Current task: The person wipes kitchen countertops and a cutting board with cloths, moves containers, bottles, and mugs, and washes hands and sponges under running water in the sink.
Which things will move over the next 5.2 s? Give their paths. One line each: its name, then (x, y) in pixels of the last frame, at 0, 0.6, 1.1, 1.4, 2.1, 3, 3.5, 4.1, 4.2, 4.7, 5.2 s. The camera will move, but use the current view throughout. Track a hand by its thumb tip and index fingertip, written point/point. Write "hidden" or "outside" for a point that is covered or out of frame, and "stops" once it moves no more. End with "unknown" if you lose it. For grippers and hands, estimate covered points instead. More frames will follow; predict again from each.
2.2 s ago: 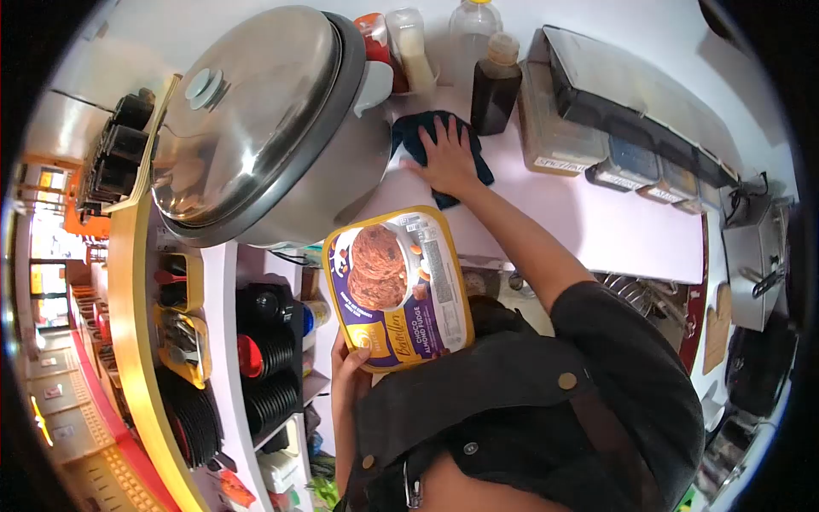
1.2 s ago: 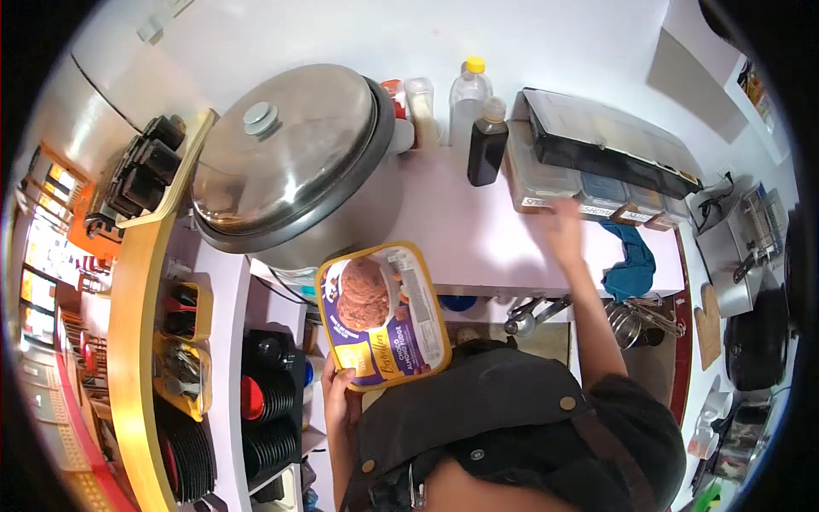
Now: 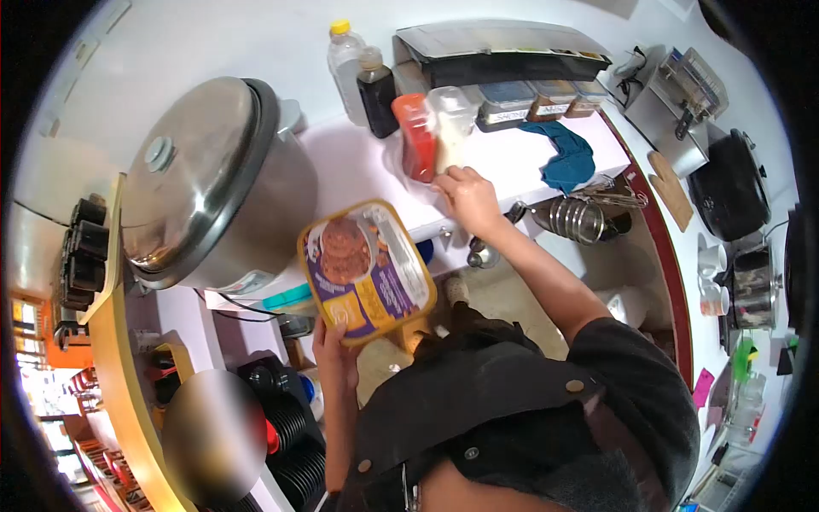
teal cleaning cloth: (563, 156) (563, 156) (563, 156) (563, 156) (563, 156) (593, 159) (508, 216) (357, 200) (342, 177) (320, 144) (325, 140)
yellow and purple ice cream tub: (366, 271) (426, 173) (427, 170) (427, 170) (427, 170) (427, 170) (427, 170) (463, 168) (477, 165) (484, 164) (493, 166)
clear tub with red and white squeeze bottles: (433, 138) (568, 117) stops
left hand: (341, 324)/(335, 304) (449, 211)/(421, 217) (383, 332)/(382, 328) (340, 389)/(343, 390) (337, 386)/(340, 384) (534, 256)/(532, 251) (495, 210)/(495, 190) (374, 196)/(354, 180) (362, 168)/(338, 154) (341, 131)/(320, 126) (344, 126)/(327, 120)
right hand: (440, 190)/(444, 187) (559, 146)/(560, 141) (559, 147)/(565, 137) (565, 194)/(574, 181) (566, 330)/(572, 313) (611, 156)/(615, 154) (571, 238)/(558, 201) (511, 168)/(510, 141) (524, 166)/(522, 141) (532, 166)/(531, 148) (539, 171)/(538, 152)

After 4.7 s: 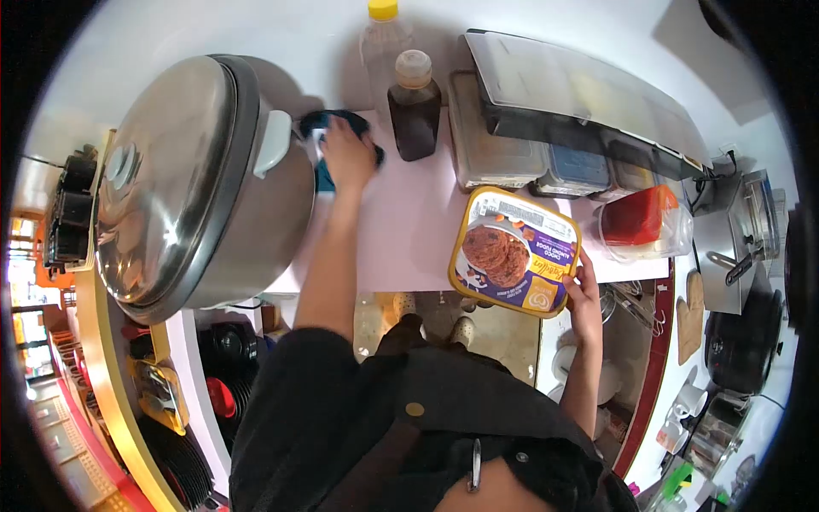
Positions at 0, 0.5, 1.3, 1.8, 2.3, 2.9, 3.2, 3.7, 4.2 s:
teal cleaning cloth: (335, 141) (343, 136) (344, 347) (355, 343) (340, 292) (358, 84) (370, 59) (282, 91) (323, 193)
yellow and purple ice cream tub: (514, 251) (523, 258) (425, 291) stops
dark sauce bottle: (415, 110) (415, 110) (415, 110) (406, 95) (489, 195) (553, 239) (553, 240) (471, 192) (441, 202)
clear bottle with yellow cap: (385, 58) (385, 58) (385, 58) (385, 58) (385, 58) (385, 58) (394, 75) (373, 119) (374, 194)
left hand: (362, 136)/(339, 123) (369, 129)/(350, 115) (334, 347)/(310, 319) (352, 338)/(324, 301) (340, 266)/(320, 236) (401, 27)/outside (406, 15)/(369, 12) outside (379, 136)/(316, 112)
right hand: (566, 277)/(577, 248) (571, 282)/(581, 253) (431, 236)/(473, 184) (384, 111)/(428, 62) (461, 224)/(520, 170) (536, 249)/(606, 223) (537, 257)/(585, 235) (461, 251)/(502, 167) (431, 268)/(467, 159)

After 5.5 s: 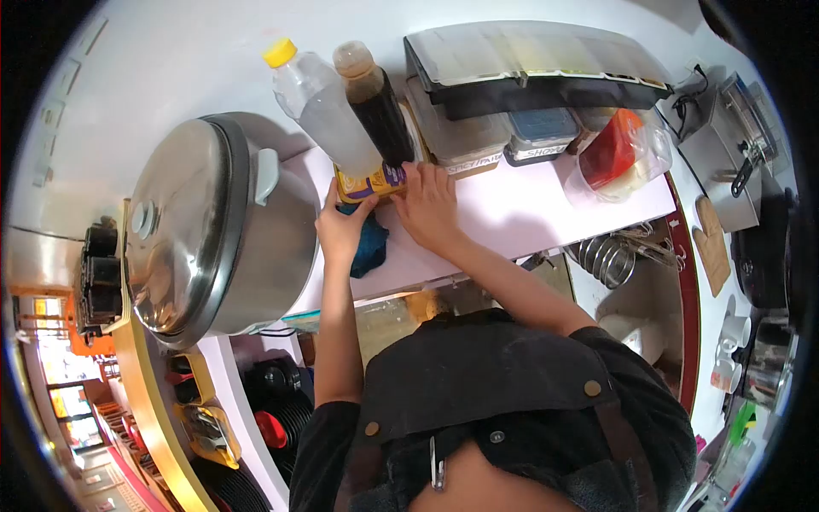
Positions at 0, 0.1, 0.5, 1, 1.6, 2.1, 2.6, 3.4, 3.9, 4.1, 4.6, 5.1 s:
teal cleaning cloth: (366, 243) (365, 233) (378, 225) (534, 197) (319, 163) (368, 251) (420, 306) (620, 166) (478, 219) (532, 191) (559, 187) (424, 341)
clear tub with red and white squeeze bottles: (618, 156) (618, 156) (618, 156) (621, 157) (617, 160) (522, 189) (320, 250) stops
left hand: (376, 199)/(336, 179) (375, 192)/(334, 174) (393, 253)/(376, 219) (536, 221)/(533, 193) (340, 178)/(322, 158) (366, 278)/(369, 265) (424, 304)/(434, 285) (664, 179)/(668, 171) (510, 208)/(504, 191) (577, 194)/(574, 175) (602, 200)/(604, 177) (433, 325)/(428, 318)
right hand: (397, 199)/(408, 162) (396, 192)/(405, 160) (538, 209)/(559, 193) (613, 201)/(656, 179) (595, 200)/(613, 175) (513, 249)/(535, 194) (411, 258)/(432, 196) (726, 263)/(725, 254) unknown

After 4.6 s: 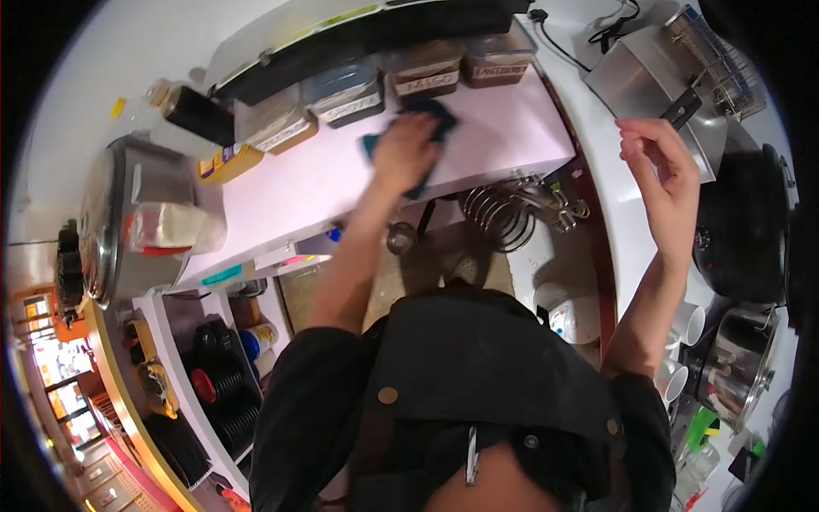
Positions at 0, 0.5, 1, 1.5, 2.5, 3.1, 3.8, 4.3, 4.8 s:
teal cleaning cloth: (412, 141) (287, 299) (490, 318) (636, 229) (572, 310) (653, 268) stops
pink plastic pitcher with utensils: (646, 471) (646, 471) (646, 471) (646, 471) (646, 471) (646, 471) (649, 477) (648, 461) (648, 452)
left hand: (432, 147)/(434, 120) (282, 284)/(282, 278) (511, 337)/(523, 319) (667, 270)/(678, 247) (591, 338)/(600, 336) (707, 396)/(723, 386) (649, 477)/(660, 470) (658, 457)/(653, 451) (664, 446)/(658, 443)
right hand: (629, 147)/(622, 129) (531, 339)/(529, 329) (668, 403)/(671, 401) (688, 422)/(692, 418) (648, 442)/(654, 440) outside/(648, 511) (654, 479)/(657, 474) (655, 473)/(662, 463) (658, 455)/(663, 444)

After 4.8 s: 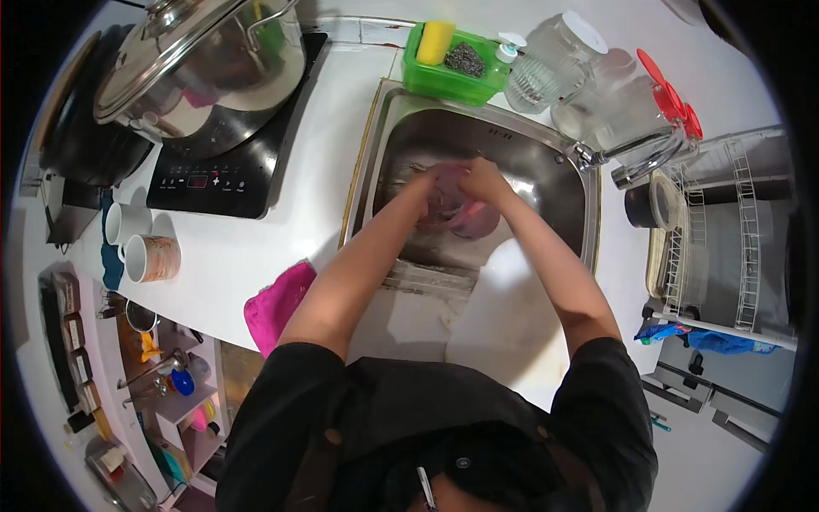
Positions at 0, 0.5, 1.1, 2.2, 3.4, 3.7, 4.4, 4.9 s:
teal cleaning cloth: (110, 256) (110, 256) (110, 256) (110, 256) (127, 225) (110, 238) (110, 402) (102, 354)
pink plastic pitcher with utensils: (458, 200) (468, 197) (476, 199) (451, 207) (183, 468) (161, 460) (157, 480) (145, 471)
left hand: (446, 168)/(447, 176) (461, 160)/(472, 175) (475, 165)/(473, 170) (392, 261)/(413, 189) (183, 487)/(171, 481) (155, 475)/(151, 473) (149, 492)/(149, 492) (139, 485)/(134, 477)
right hand: (464, 183)/(453, 164) (474, 169)/(462, 162) (460, 174)/(467, 169) (487, 193)/(469, 152) (117, 242)/(114, 225) (88, 246)/(86, 242) (113, 425)/(105, 420) (99, 382)/(94, 379)

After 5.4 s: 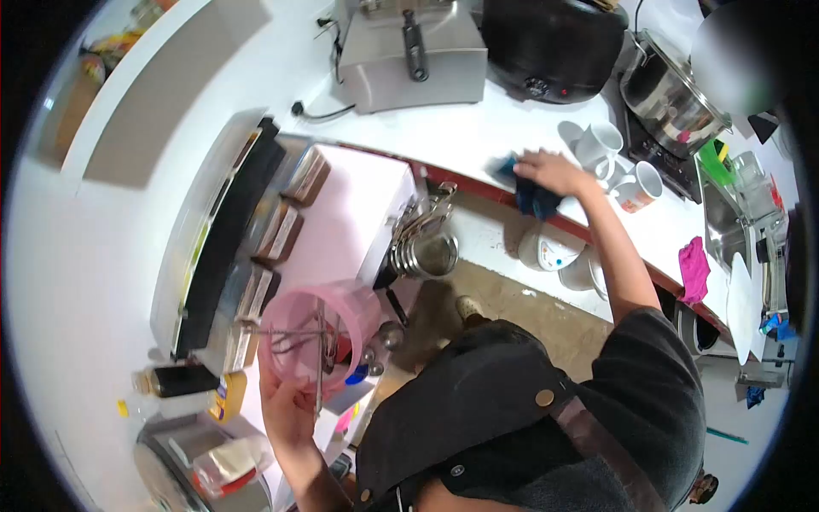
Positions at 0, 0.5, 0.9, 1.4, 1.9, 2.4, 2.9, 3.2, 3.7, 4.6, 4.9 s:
teal cleaning cloth: (534, 187) (528, 148) (559, 199) (432, 195) (312, 301) stops
pink plastic pitcher with utensils: (317, 335) (449, 123) (480, 102) stops
left hand: (304, 384)/(273, 330) (443, 116)/(425, 90) (472, 84)/(455, 73) (307, 391)/(307, 369) outside outside outside outside (197, 506)/(184, 503) (201, 505)/(200, 497) outside/(206, 511)
right hand: (519, 168)/(516, 159) (508, 127)/(515, 112) (568, 183)/(566, 169) (408, 223)/(397, 204) (305, 458)/(292, 457) (340, 457)/(338, 452) (336, 469)/(333, 457) (326, 478)/(326, 465) (308, 492)/(306, 484) (266, 481)/(264, 467) (258, 489)/(257, 476)

